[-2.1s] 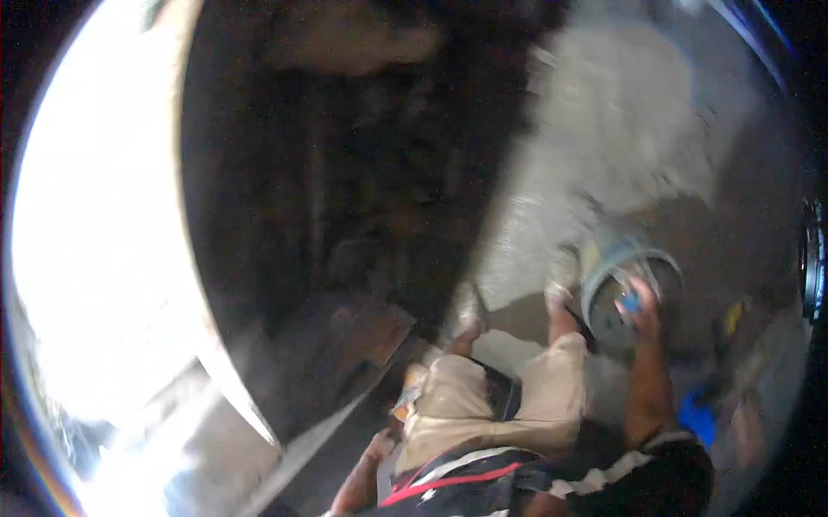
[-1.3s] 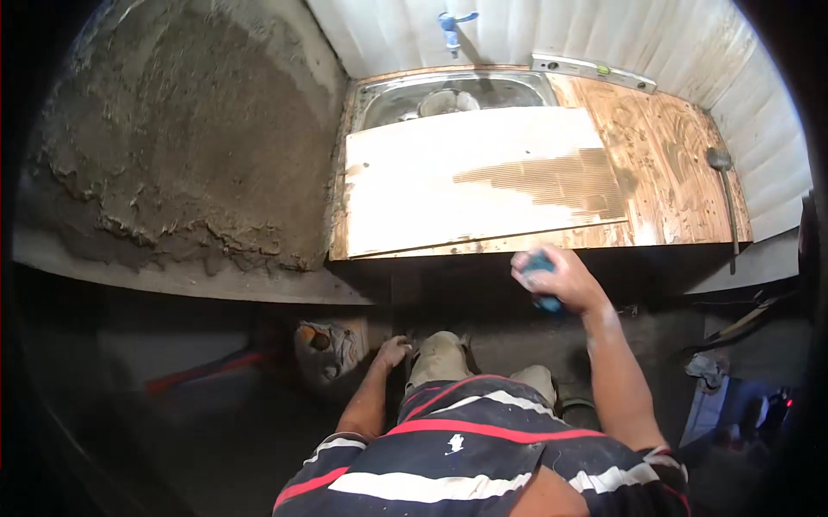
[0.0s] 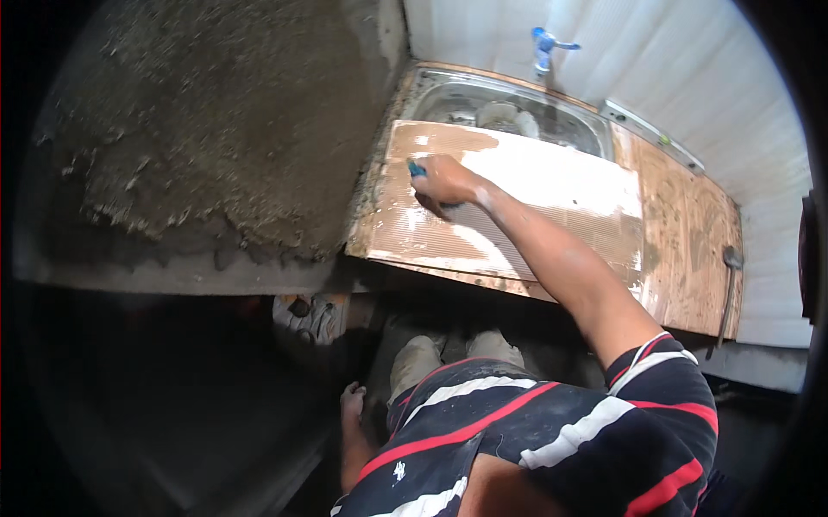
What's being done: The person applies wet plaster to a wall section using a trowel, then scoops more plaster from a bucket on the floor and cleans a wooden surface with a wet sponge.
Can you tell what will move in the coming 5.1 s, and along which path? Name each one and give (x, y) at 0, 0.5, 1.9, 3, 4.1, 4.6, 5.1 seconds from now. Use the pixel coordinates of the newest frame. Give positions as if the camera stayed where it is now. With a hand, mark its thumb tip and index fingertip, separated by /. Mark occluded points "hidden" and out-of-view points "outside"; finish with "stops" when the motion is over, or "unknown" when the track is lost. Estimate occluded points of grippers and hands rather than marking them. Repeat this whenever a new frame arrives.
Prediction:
blue sponge cloth: (417, 169) (531, 154) (540, 471) (534, 471) (503, 236) (491, 248) (437, 160)
left hand: (364, 388)/(357, 382) (373, 397)/(369, 391) (355, 379)/(352, 370) (362, 421)/(356, 416) (354, 372)/(351, 369) (386, 371)/(379, 366) (386, 420)/(384, 419)
right hand: (417, 182)/(424, 180) (519, 147)/(522, 151) (556, 461)/(552, 462) (540, 471)/(538, 463) (504, 233)/(507, 233) (494, 254)/(495, 245) (443, 166)/(446, 164)

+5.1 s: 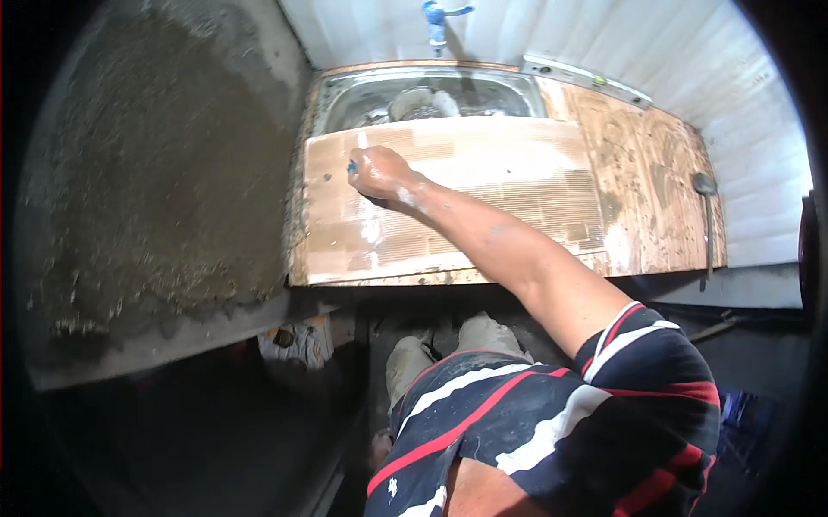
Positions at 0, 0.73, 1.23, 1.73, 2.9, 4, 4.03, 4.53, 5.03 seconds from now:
blue sponge cloth: (353, 168) (572, 127) (421, 173) (648, 323) (517, 394) (471, 241) (475, 241) (446, 243) (455, 211)
left hand: (389, 427)/(387, 426) (351, 379)/(345, 376) (369, 395)/(366, 393) (362, 384)/(364, 382) (368, 409)/(355, 414) (352, 350)/(353, 351) (349, 351)/(350, 352) (360, 376)/(355, 377) (383, 406)/(381, 408)
right hand: (360, 172)/(365, 169) (566, 125)/(570, 127) (424, 167)/(431, 172) (661, 308)/(650, 318) (536, 404)/(535, 399) (478, 246)/(479, 238) (482, 245)/(484, 236) (452, 249)/(450, 244) (454, 215)/(450, 209)

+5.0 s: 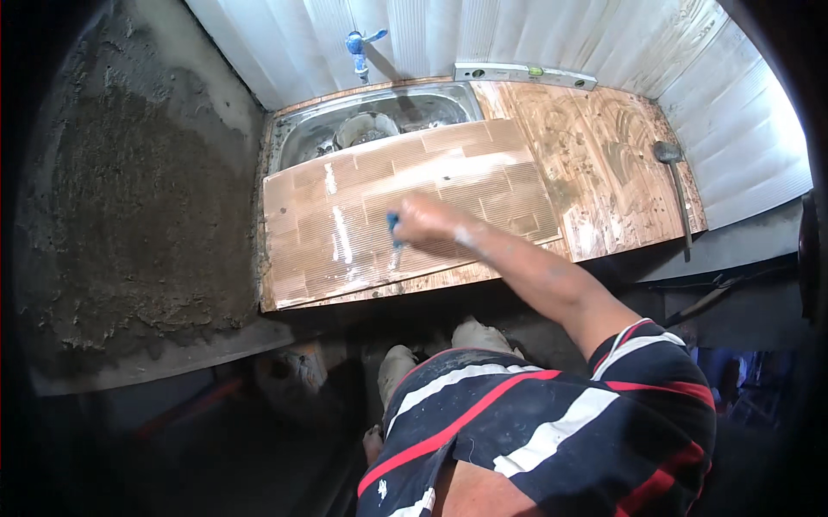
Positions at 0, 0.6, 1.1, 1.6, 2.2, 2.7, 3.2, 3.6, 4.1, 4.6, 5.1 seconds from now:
blue sponge cloth: (393, 226) (504, 149) (324, 156) (403, 126) (386, 128) (272, 180) (263, 276) (264, 302) (395, 263) (542, 220) (292, 295)
left hand: (377, 425)/(377, 427) (353, 388)/(353, 388) (360, 410)/(357, 412) (378, 430)/(377, 434) (349, 400)/(346, 400) (413, 460)/(417, 462) (371, 433)/(371, 433) (372, 426)/(373, 427) (357, 417)/(356, 418) (332, 381)/(332, 379) (342, 398)/(340, 398)
right hand: (392, 231)/(389, 226) (499, 149)/(499, 148) (323, 170)/(332, 162) (408, 132)/(410, 127) (387, 126)/(396, 130) (273, 177)/(284, 176) (256, 288)/(271, 278) (273, 301)/(274, 297) (325, 292)/(314, 279) (534, 229)/(545, 210) (308, 298)/(290, 285)

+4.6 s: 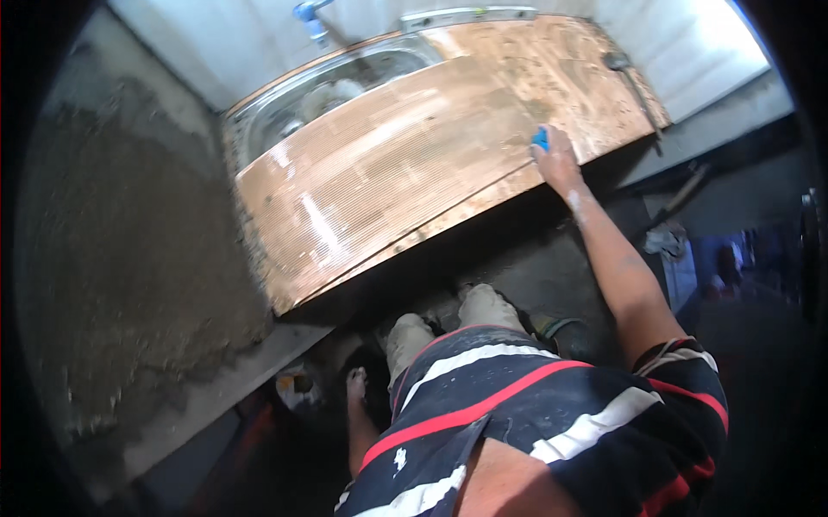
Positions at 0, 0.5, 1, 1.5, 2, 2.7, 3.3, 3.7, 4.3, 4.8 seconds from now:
blue sponge cloth: (541, 138) (312, 276) (288, 224) (243, 187) (256, 203) (615, 302) (567, 343) (582, 343) (613, 342) (522, 178)
left hand: (363, 367)/(361, 366) (378, 382)/(376, 382) (409, 402)/(409, 402) (434, 412)/(433, 413) (391, 389)/(390, 390) (402, 350)/(396, 348) (419, 386)/(412, 397) (405, 406)/(396, 408) (434, 386)/(420, 383) (400, 370)/(394, 368)
right hand: (535, 148)/(541, 128) (330, 274)/(308, 265) (293, 222)/(276, 216) (245, 183)/(234, 181) (275, 189)/(272, 187) (622, 298)/(615, 295) (563, 344)/(563, 345) (554, 339)/(554, 339) (614, 335)/(615, 333) (510, 180)/(511, 176)

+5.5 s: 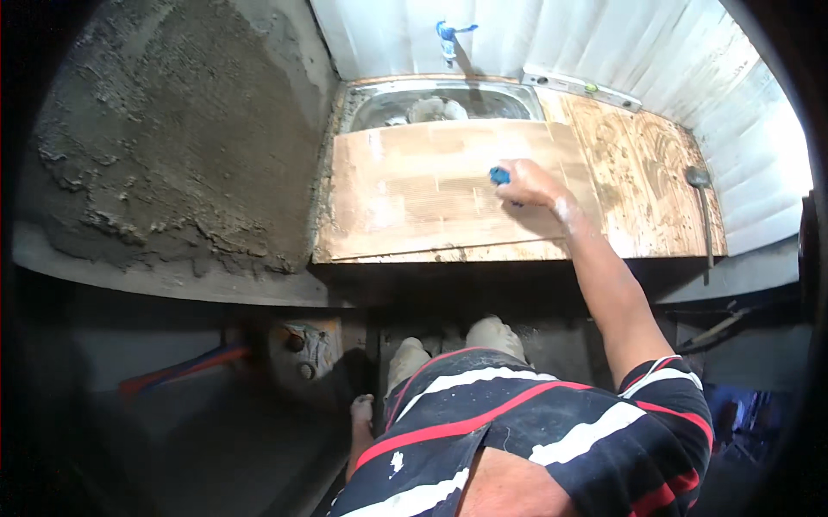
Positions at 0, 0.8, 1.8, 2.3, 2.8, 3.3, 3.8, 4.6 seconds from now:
blue sponge cloth: (499, 176) (447, 114) (354, 183) (374, 216) (598, 213) (593, 423) (568, 434) (595, 198)
left hand: (370, 397)/(367, 397) (398, 416)/(397, 416) (395, 414)/(391, 415) (363, 395)/(360, 393) (341, 355)/(343, 355) (366, 375)/(361, 376) (423, 357)/(414, 347) (344, 192)/(326, 191)
right hand: (489, 194)/(489, 182) (456, 122)/(454, 117) (359, 190)/(364, 188) (389, 226)/(390, 223) (620, 185)/(598, 196) (597, 408)/(596, 406) (570, 420)/(567, 421) (589, 185)/(595, 188)

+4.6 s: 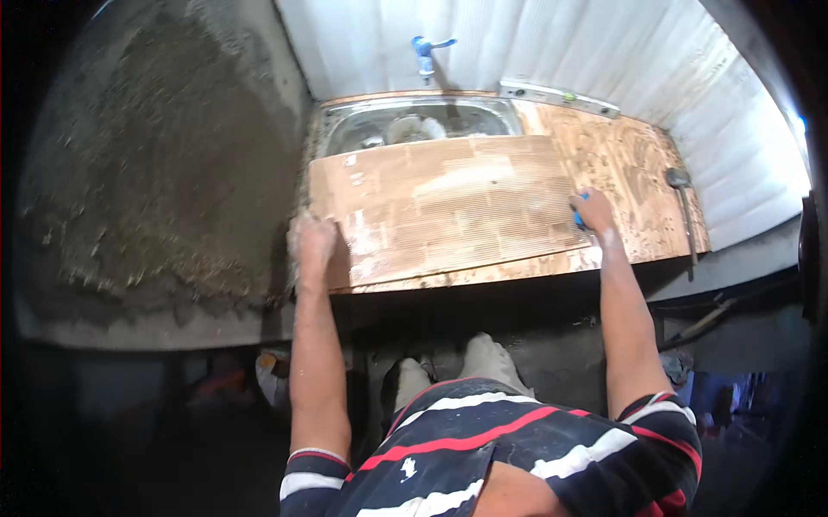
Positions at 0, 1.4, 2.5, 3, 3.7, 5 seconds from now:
blue sponge cloth: (581, 212) (344, 123) (314, 135) (356, 152) (307, 191) (316, 269)
left hand: (328, 219)/(310, 217) (362, 372)/(343, 367) (359, 394)/(348, 390) (367, 293)/(350, 282) (361, 386)/(350, 380) (317, 313)/(339, 304)
right hand: (574, 199)/(580, 201) (342, 127)/(345, 111) (317, 116)/(319, 128) (355, 138)/(361, 132) (314, 193)/(319, 191) (330, 250)/(322, 244)

